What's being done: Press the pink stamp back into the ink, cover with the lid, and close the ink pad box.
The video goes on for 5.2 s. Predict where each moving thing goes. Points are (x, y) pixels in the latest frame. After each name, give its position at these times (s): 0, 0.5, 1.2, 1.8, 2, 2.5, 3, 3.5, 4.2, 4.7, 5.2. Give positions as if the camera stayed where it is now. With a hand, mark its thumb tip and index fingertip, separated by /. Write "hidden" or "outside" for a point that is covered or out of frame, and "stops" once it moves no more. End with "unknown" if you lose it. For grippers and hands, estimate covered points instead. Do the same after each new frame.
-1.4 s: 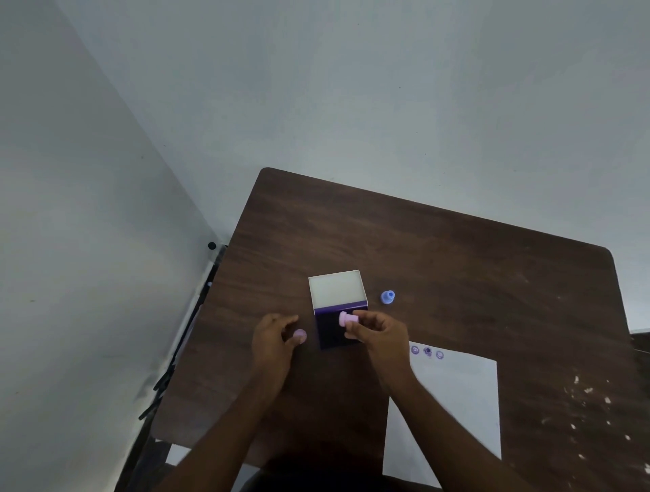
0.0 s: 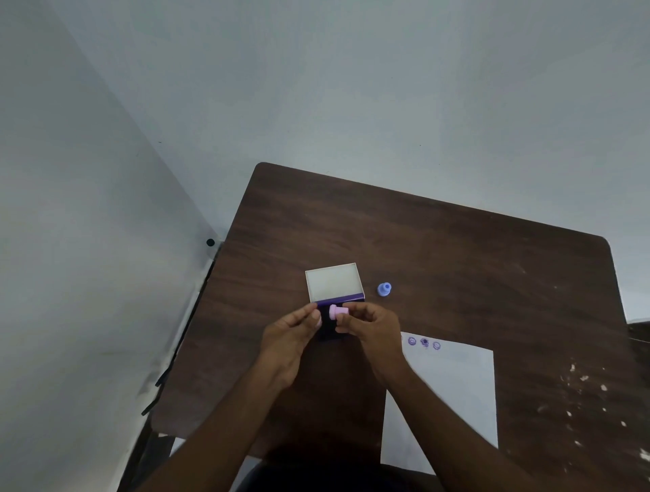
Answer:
pink stamp: (338, 312) (335, 306) (334, 314) (336, 305) (340, 304) (381, 299) (399, 299) stops
small round pink stamp lid: hidden (326, 306) (326, 313) (328, 304) (332, 303) (374, 297) hidden hidden hidden hidden hidden
ink pad box with hinged white lid: (336, 301) (336, 301) (336, 301) (336, 301) (336, 301) (336, 301) (336, 301) (336, 301) (338, 303) (341, 310) (341, 320)
left hand: (320, 318)/(318, 307) (322, 307)/(326, 295) (328, 313)/(330, 298) (330, 307)/(331, 296) (333, 308)/(335, 292) (354, 309)/(351, 290) (367, 308)/(369, 303) (351, 299)/(355, 303) (302, 285)/(298, 279) (295, 286)/(301, 285) (317, 329)/(312, 317)
right hand: (336, 315)/(340, 308) (331, 311)/(336, 300) (332, 317)/(335, 310) (333, 311)/(338, 299) (340, 311)/(342, 299) (377, 297)/(384, 295) (396, 295)/(395, 306) (391, 301)/(402, 286) (356, 285)/(356, 273) (378, 282)/(376, 272) (362, 319)/(368, 314)

